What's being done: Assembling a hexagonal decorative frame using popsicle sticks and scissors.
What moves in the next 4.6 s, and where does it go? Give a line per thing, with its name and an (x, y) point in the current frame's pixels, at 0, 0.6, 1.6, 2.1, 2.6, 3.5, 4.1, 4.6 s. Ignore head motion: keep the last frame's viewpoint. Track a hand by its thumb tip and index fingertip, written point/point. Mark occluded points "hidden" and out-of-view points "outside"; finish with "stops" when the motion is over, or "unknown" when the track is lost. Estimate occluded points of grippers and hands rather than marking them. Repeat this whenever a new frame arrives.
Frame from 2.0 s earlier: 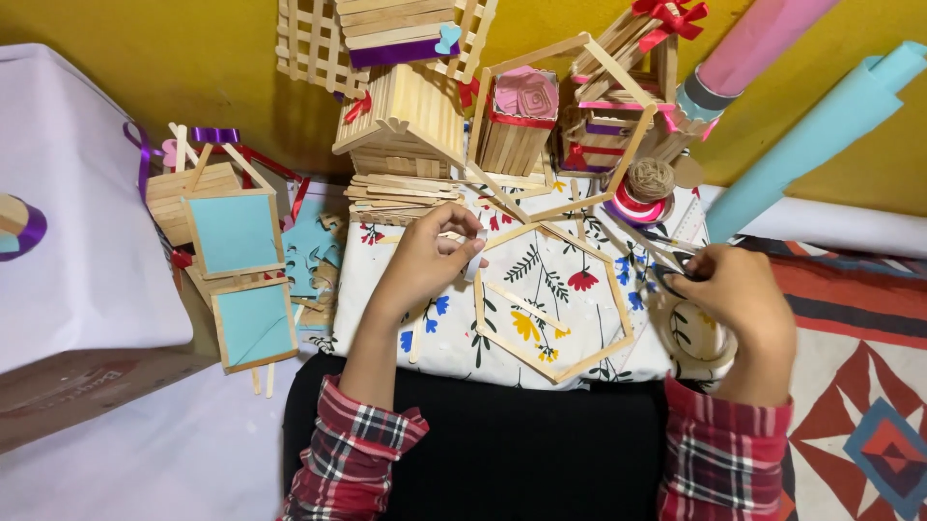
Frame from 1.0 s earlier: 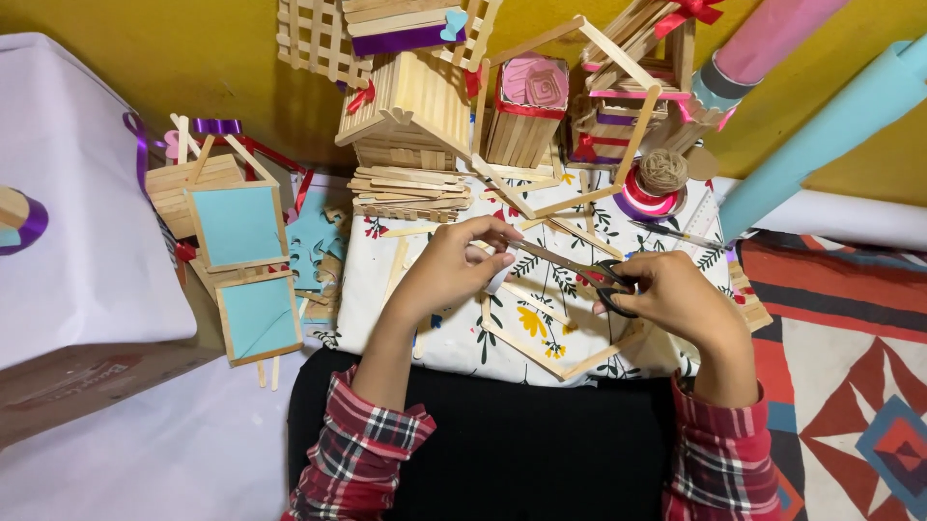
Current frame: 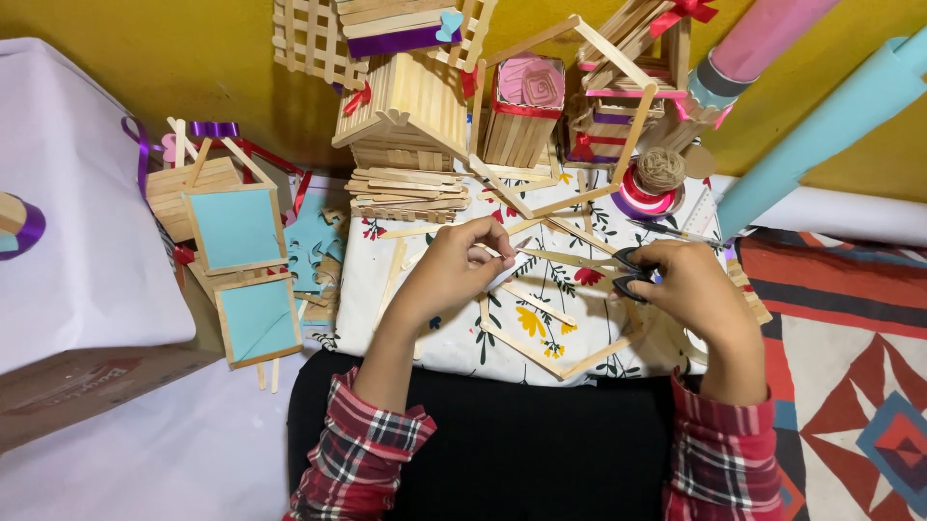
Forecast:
black-handled scissors: (598, 271) (661, 258) stops
thin double-sided tape roll: (500, 266) (501, 258) (467, 254) (450, 252) stops
single popsicle stick: (539, 304) (539, 304) (539, 304) (537, 276) (573, 241) (584, 231) (581, 233) (582, 240)
left hand: (506, 266)/(511, 256) (504, 267)/(518, 230) (498, 275)/(529, 226) (494, 286)/(503, 258) (532, 263)/(532, 250) (544, 263)/(549, 253) (546, 264)/(549, 255) (534, 256)/(537, 258)
right hand: (633, 292)/(629, 267) (706, 280)/(698, 272) (548, 265)/(554, 266) (582, 303)/(569, 266) (621, 229)/(648, 204) (557, 257)/(556, 257) (553, 261)/(555, 261) (551, 261)/(586, 281)

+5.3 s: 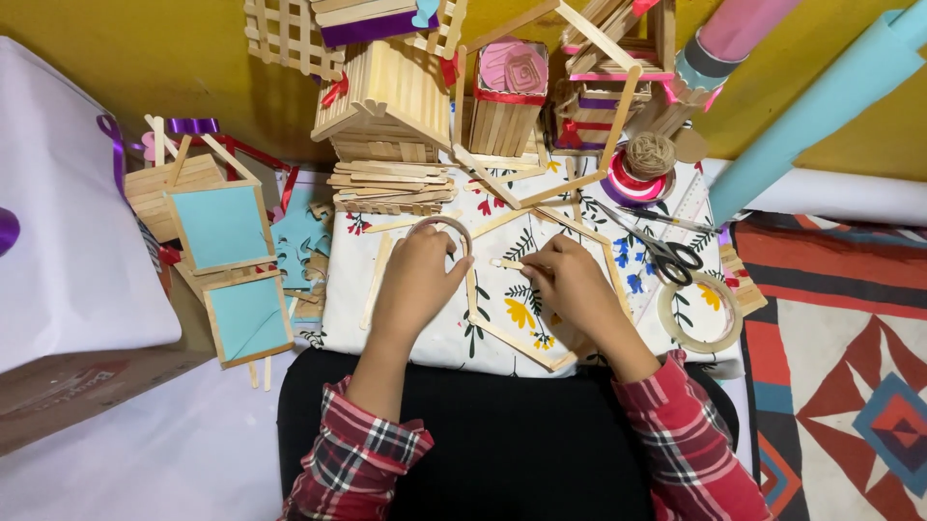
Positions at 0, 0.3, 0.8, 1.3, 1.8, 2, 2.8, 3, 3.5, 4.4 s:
black-handled scissors: (653, 246) (653, 246) (653, 246) (657, 246) (717, 242) (685, 212) (561, 268) (563, 269) (590, 241) (669, 248)
thin double-sided tape roll: (440, 245) (439, 250) (500, 246) (511, 235) (500, 250) (485, 251) (479, 248) (481, 249) (415, 252) (403, 274)
left hand: (466, 262)/(450, 253) (462, 280)/(453, 288) (504, 270)/(514, 246) (510, 259)/(515, 231) (506, 253)/(504, 223) (495, 252)/(489, 221) (488, 272)/(489, 217) (491, 273)/(495, 221) (435, 284)/(440, 243) (522, 254)/(523, 258)
right hand: (532, 271)/(525, 266) (536, 269)/(525, 259) (512, 262)/(514, 241) (672, 261)/(674, 243) (723, 264)/(744, 255) (688, 254)/(699, 224) (603, 299)/(600, 271) (604, 295)/(599, 270) (620, 257)/(626, 232) (704, 273)/(710, 250)

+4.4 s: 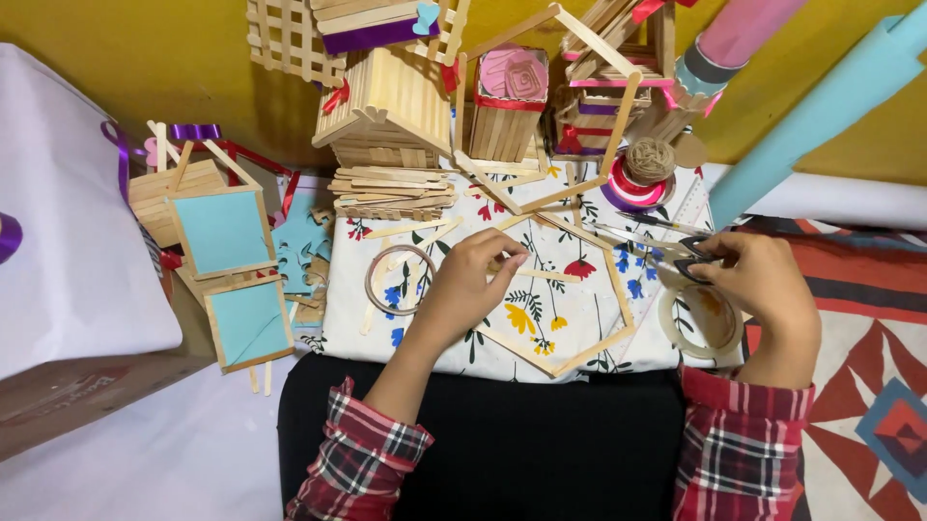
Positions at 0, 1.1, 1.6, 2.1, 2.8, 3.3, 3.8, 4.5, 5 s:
single popsicle stick: (539, 274) (539, 274) (540, 272) (531, 237) (556, 261) (590, 229) (584, 232) (581, 243) (583, 249)
left hand: (520, 258)/(521, 262) (544, 279)/(561, 261) (528, 279)/(537, 255) (529, 258)/(519, 255) (520, 265)/(521, 256) (543, 260)/(546, 251) (551, 260)/(550, 252) (537, 255)/(540, 254) (543, 260)/(542, 259)
right hand: (700, 275)/(706, 252) (570, 261)/(564, 254) (605, 228)/(603, 221) (593, 227)/(631, 181) (562, 261)/(568, 227) (554, 253)/(554, 253) (552, 252)/(552, 252) (566, 254)/(546, 244) (550, 258)/(543, 258)

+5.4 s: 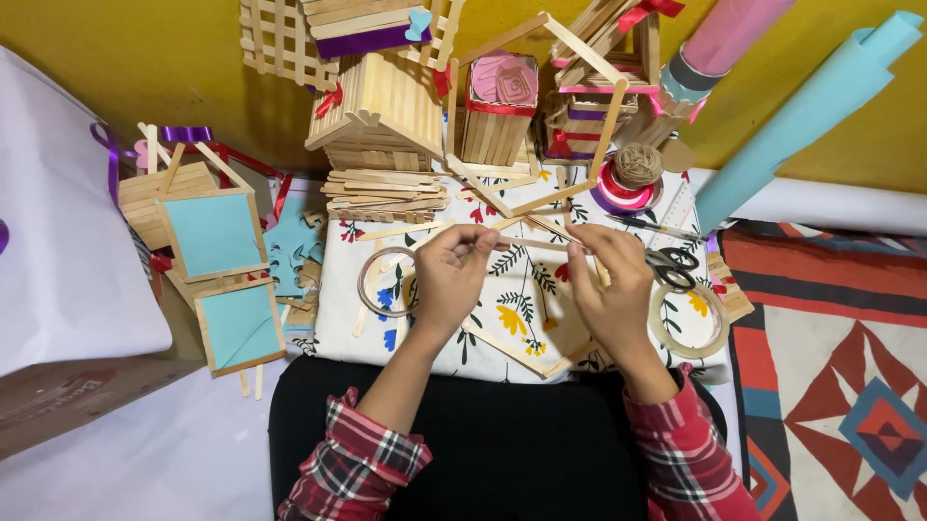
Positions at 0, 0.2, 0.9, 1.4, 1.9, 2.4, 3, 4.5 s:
single popsicle stick: (536, 243) (521, 232) (495, 240) (495, 254) (498, 255) (504, 259) (502, 272) (526, 259)
left hand: (496, 235)/(497, 240) (467, 219)/(473, 225) (539, 260)/(536, 256) (534, 263)/(535, 260) (533, 262)/(536, 259) (540, 266)/(541, 266) (538, 266)/(532, 279) (496, 282)/(504, 273)
right hand: (571, 244)/(563, 229) (575, 246)/(570, 232) (545, 258)/(545, 253) (537, 262)/(535, 250) (539, 263)/(536, 254) (550, 263)/(541, 258) (544, 258)/(546, 258) (575, 246)/(569, 245)

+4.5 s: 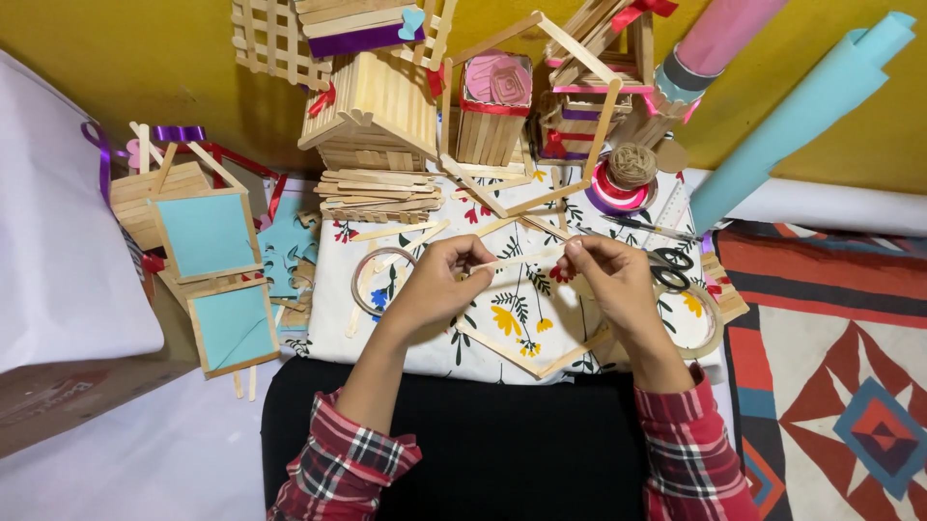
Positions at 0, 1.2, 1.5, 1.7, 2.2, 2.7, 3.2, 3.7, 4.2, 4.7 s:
single popsicle stick: (520, 259) (487, 272) (489, 278) (491, 278) (493, 277) (492, 278) (481, 260) (487, 249) (486, 243) (550, 254)
left hand: (489, 282)/(498, 273) (531, 263)/(535, 257) (534, 266)/(538, 263) (532, 267)/(538, 266) (533, 266)/(538, 267) (532, 265)/(537, 266) (520, 263)/(524, 270) (521, 268)/(516, 286) (516, 261)/(516, 276) (540, 287)/(539, 304)
right hand: (569, 246)/(563, 245) (538, 261)/(547, 249) (536, 263)/(545, 251) (542, 263)/(547, 251) (538, 263)/(547, 251) (537, 262)/(546, 250) (547, 261)/(552, 250) (538, 263)/(538, 267) (534, 259)/(538, 268) (591, 254)/(580, 236)

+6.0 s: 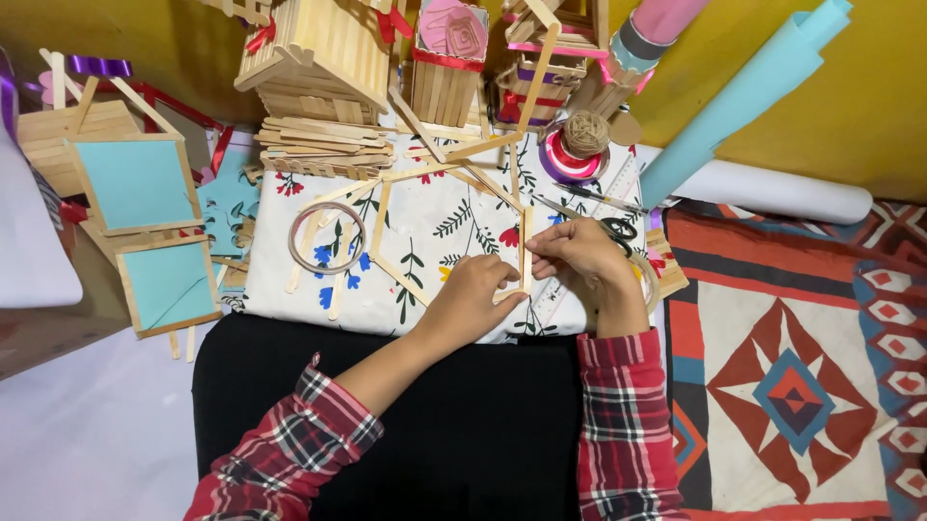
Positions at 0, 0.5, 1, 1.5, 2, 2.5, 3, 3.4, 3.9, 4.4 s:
single popsicle stick: (527, 250) (524, 252) (523, 249) (523, 247) (524, 249) (521, 250) (534, 255) (555, 251) (602, 254) (581, 226)
hexagonal popsicle stick frame: (450, 249) (450, 249) (450, 249) (450, 249) (450, 249) (450, 249) (448, 238) (469, 234) (505, 263) (494, 182)
left hand: (520, 298)/(516, 280) (518, 300)/(517, 274) (519, 295)/(515, 275) (523, 292)/(518, 279) (524, 292)/(528, 269) (525, 291)/(527, 278) (499, 256)/(506, 232) (401, 201)/(379, 170) (409, 203)/(401, 184) (401, 167)/(460, 188)
right hand: (533, 247)/(532, 246) (530, 247)/(530, 245) (524, 244)/(527, 244) (522, 243)/(526, 244) (532, 223)/(530, 207) (520, 222)/(518, 204) (540, 210)/(544, 198) (570, 201)/(567, 179) (594, 198)/(585, 178) (612, 172)/(618, 162)

